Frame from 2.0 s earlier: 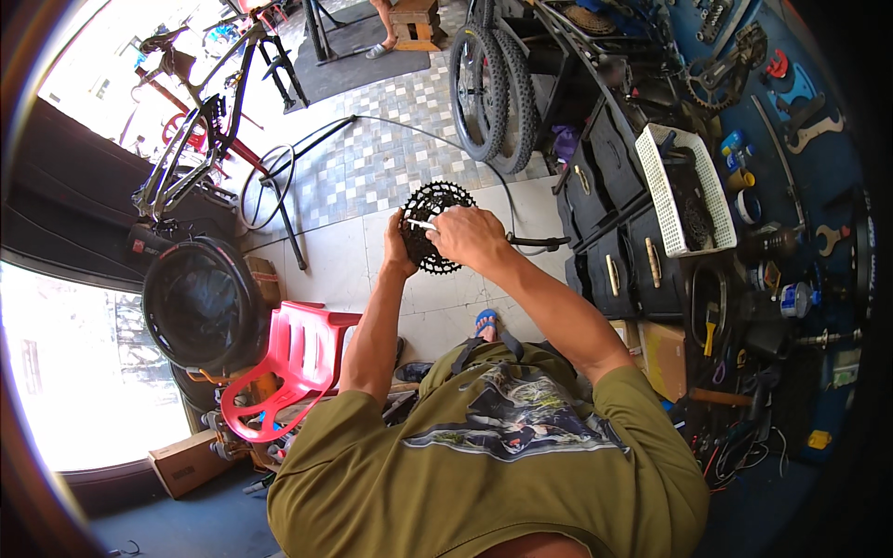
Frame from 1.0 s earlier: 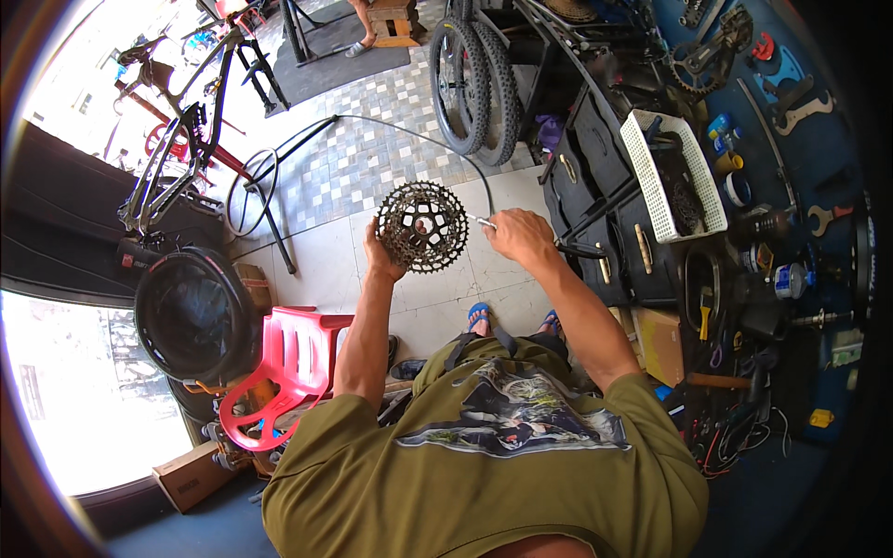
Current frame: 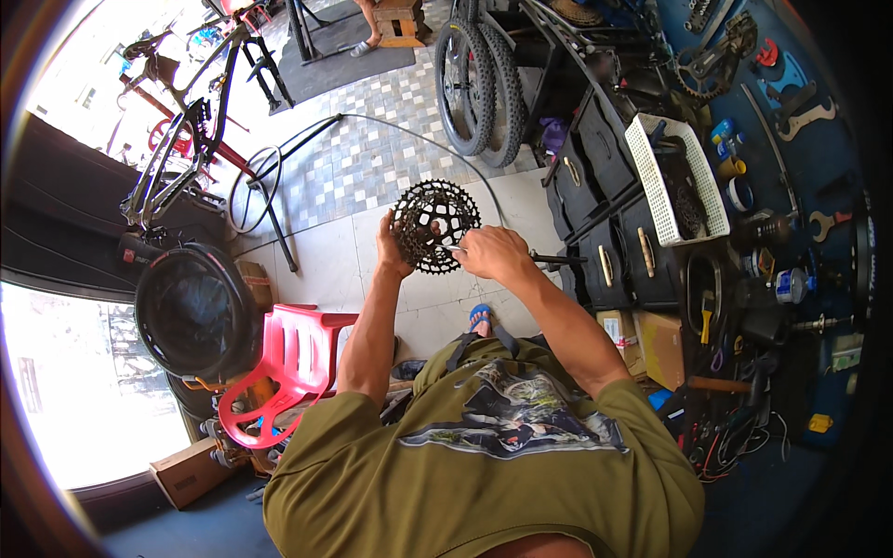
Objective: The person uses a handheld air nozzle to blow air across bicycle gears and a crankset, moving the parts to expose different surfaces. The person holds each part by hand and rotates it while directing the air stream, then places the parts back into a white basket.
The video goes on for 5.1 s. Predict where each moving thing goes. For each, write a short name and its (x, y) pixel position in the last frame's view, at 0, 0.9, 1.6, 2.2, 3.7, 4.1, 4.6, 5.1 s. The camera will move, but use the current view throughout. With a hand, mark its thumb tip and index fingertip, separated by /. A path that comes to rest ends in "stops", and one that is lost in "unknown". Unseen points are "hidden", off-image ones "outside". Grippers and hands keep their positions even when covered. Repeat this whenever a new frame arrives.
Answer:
bicycle gear cassette: (435, 226) (436, 231) (439, 222) (434, 220) (440, 226) (436, 215) (499, 194) (573, 86)
metal air nozzle with hose: (460, 250) (445, 248) (457, 218) (464, 209) (461, 216) (480, 252) (558, 264) (586, 300)
left hand: (387, 211)/(418, 209) (390, 211)/(421, 215) (394, 218)/(423, 208) (387, 221)/(415, 208) (391, 219)/(420, 213) (380, 206)/(415, 201) (469, 163)/(496, 171) (556, 55)/(574, 67)
right hand: (455, 254)/(469, 256) (451, 243)/(465, 243) (455, 218)/(467, 222) (461, 213)/(473, 220) (459, 223)/(470, 226) (484, 248)/(494, 250) (554, 267)/(557, 272) (580, 299)/(580, 300)

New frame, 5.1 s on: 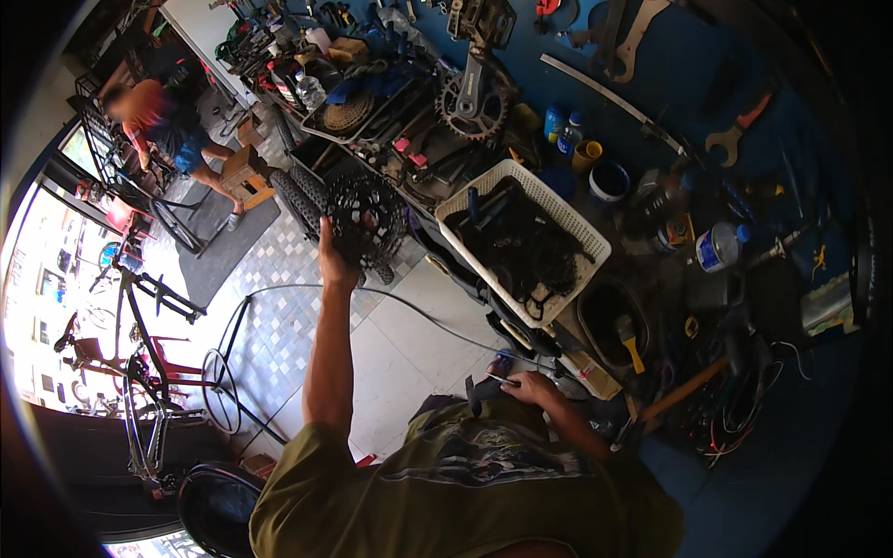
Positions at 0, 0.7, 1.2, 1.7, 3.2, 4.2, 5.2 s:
bicycle gear cassette: (364, 220) (450, 161) (439, 168) (543, 195) (552, 179) stops
metal air nozzle with hose: (509, 382) (507, 369) (482, 369) (478, 367) (475, 357) (477, 351) (337, 353)
black crankset with pedal: hidden hidden hidden hidden (428, 92) (325, 101) (303, 352)
left hand: (320, 219)/(348, 209) (411, 144)/(435, 145) (409, 144)/(424, 142) (529, 194)/(539, 180) (425, 89)/(424, 93) (316, 71)/(330, 76) (278, 339)/(294, 343)
right hand: (501, 388)/(506, 382) (500, 376)/(508, 374) (470, 371)/(479, 367) (467, 366)/(475, 366) (461, 358)/(473, 358) (469, 355)/(477, 359) (339, 362)/(350, 358)

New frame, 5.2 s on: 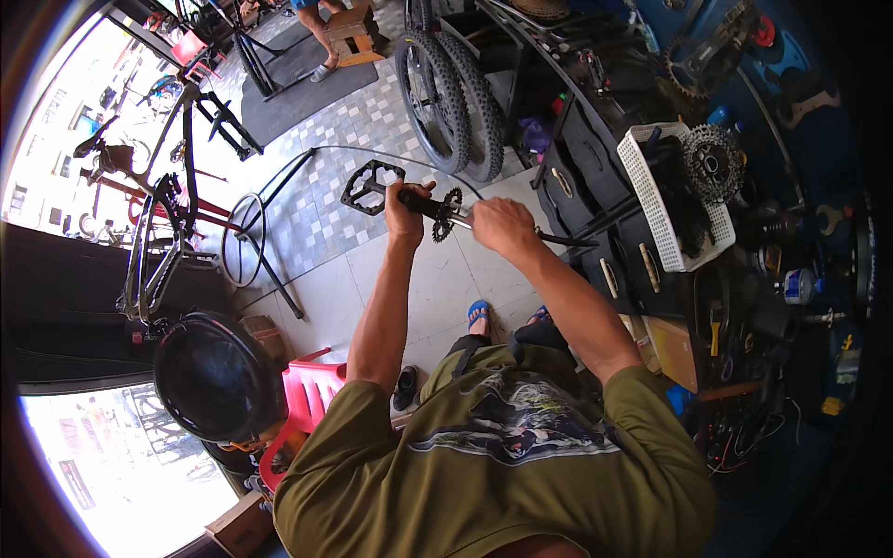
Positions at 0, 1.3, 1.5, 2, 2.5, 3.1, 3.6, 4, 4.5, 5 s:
metal air nozzle with hose: (467, 219) (480, 225) (476, 217) (469, 239) (435, 248) (437, 246) (422, 240) (447, 231) (452, 263) (437, 246)
black crankset with pedal: (421, 205) (398, 220) (397, 222) (392, 219) (394, 225) (394, 234) (370, 259) (368, 256) (359, 256) (369, 237)
left hand: (396, 181)/(414, 191) (343, 206)/(361, 218) (339, 208)/(358, 220) (331, 211)/(350, 220) (343, 210)/(362, 218) (363, 211)/(383, 220) (335, 242)/(353, 249) (311, 256)/(329, 261) (326, 240)/(344, 244) (362, 211)/(378, 223)
right hand: (468, 229)/(476, 230) (478, 227)/(484, 228) (471, 224)/(477, 225) (463, 247)/(465, 242) (431, 251)/(441, 250) (433, 251)/(441, 248) (415, 247)/(423, 242) (439, 240)/(445, 235) (449, 269)/(463, 266) (434, 261)/(448, 258)

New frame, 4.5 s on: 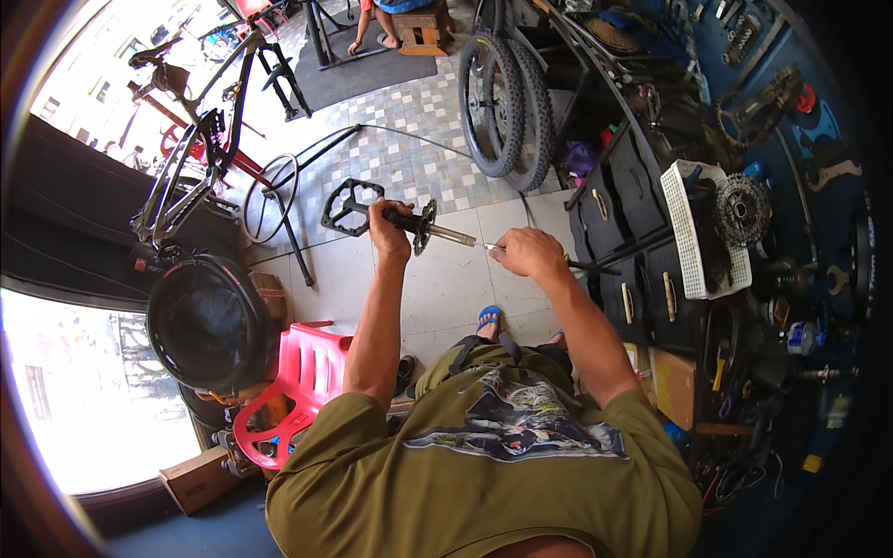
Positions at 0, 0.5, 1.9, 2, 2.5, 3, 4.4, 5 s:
metal air nozzle with hose: (495, 248) (485, 229) (487, 230) (482, 220) (489, 215) (510, 212) (483, 228) (496, 223)
black crankset with pedal: (406, 222) (425, 203) (443, 218) (442, 218) (449, 215) stops
left hand: (377, 199)/(394, 207) (425, 175)/(435, 192) (405, 195)/(409, 198) (413, 188)/(416, 190) (420, 182)/(422, 182) (398, 186)/(406, 192) (400, 196)/(409, 199) (394, 197)/(406, 200)
right hand: (493, 253)/(505, 254) (481, 242)/(493, 244) (486, 230)/(497, 231) (483, 228)/(496, 230) (490, 221)/(502, 224) (502, 221)/(517, 226) (477, 238)/(491, 242) (492, 232)/(504, 235)

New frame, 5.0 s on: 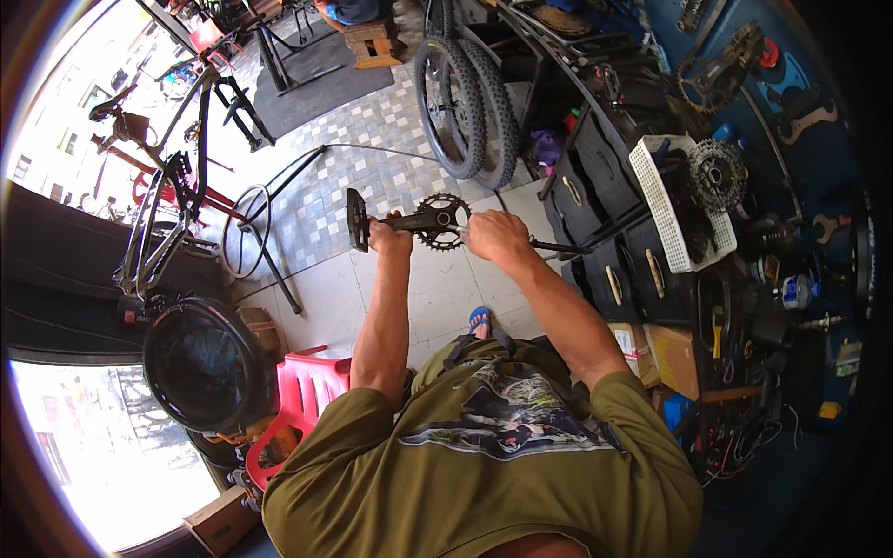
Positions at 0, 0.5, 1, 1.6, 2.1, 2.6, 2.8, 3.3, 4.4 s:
metal air nozzle with hose: (465, 230) (485, 251) (484, 207) (516, 232) (599, 200) (609, 145) (604, 156) (607, 148) (607, 148)
black crankset with pedal: (417, 222) (419, 220) (430, 226) (468, 238) (476, 240) (475, 199) (497, 178) (508, 173) (474, 176)
left hand: (362, 217)/(375, 218) (362, 216)/(379, 217) (380, 203)/(388, 207) (450, 193)/(448, 195) (454, 203)/(453, 204) (439, 168)/(438, 172) (448, 146)/(455, 154) (472, 165)/(485, 172) (483, 189)/(479, 196)
right hand: (463, 239)/(476, 240) (487, 256)/(493, 254) (481, 217)/(495, 215) (508, 239)/(512, 235) (587, 214)/(591, 215) (589, 144)/(581, 150) (575, 164)/(570, 179) (549, 177)/(542, 184) (673, 122)/(684, 124)

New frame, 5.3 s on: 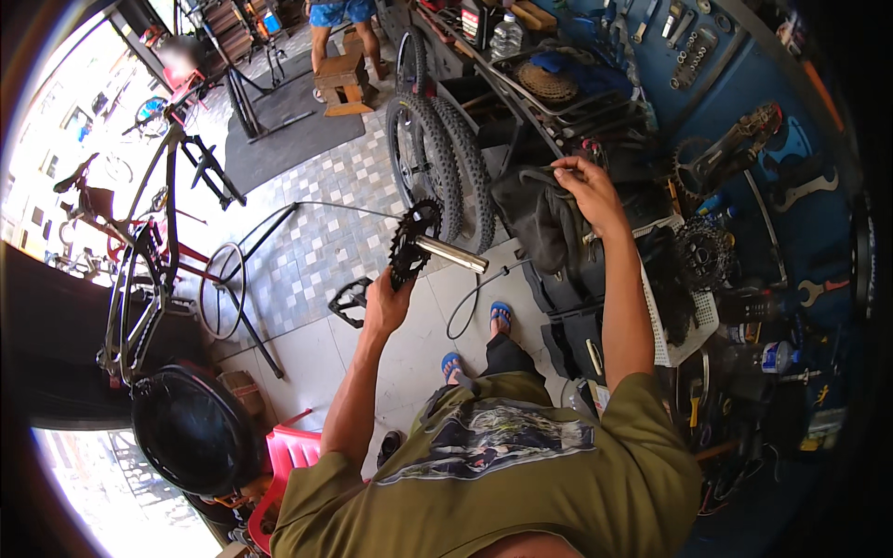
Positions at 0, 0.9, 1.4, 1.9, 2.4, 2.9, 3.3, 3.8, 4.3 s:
black crankset with pedal: (403, 264) (397, 270) (416, 265) (358, 233) (420, 272) (417, 274) (426, 282) (428, 293) (430, 285)
dark olive rag: (540, 213) (426, 321) (444, 320) (501, 327) (449, 260) (465, 283) (456, 270) (485, 265) (472, 251)
left hand: (413, 276)/(404, 274) (379, 282)/(371, 270) (392, 274)/(385, 264) (354, 253)/(343, 250) (408, 274)/(407, 268) (398, 276)/(396, 272) (408, 278)/(407, 276) (407, 288)/(407, 284) (407, 278)/(408, 272)
right hand: (557, 173)/(553, 169) (431, 285)/(414, 282) (435, 295)/(432, 287) (513, 328)/(514, 316) (445, 295)/(446, 276) (457, 296)/(470, 275) (454, 277)/(470, 256) (461, 256)/(464, 238) (452, 252)/(457, 243)

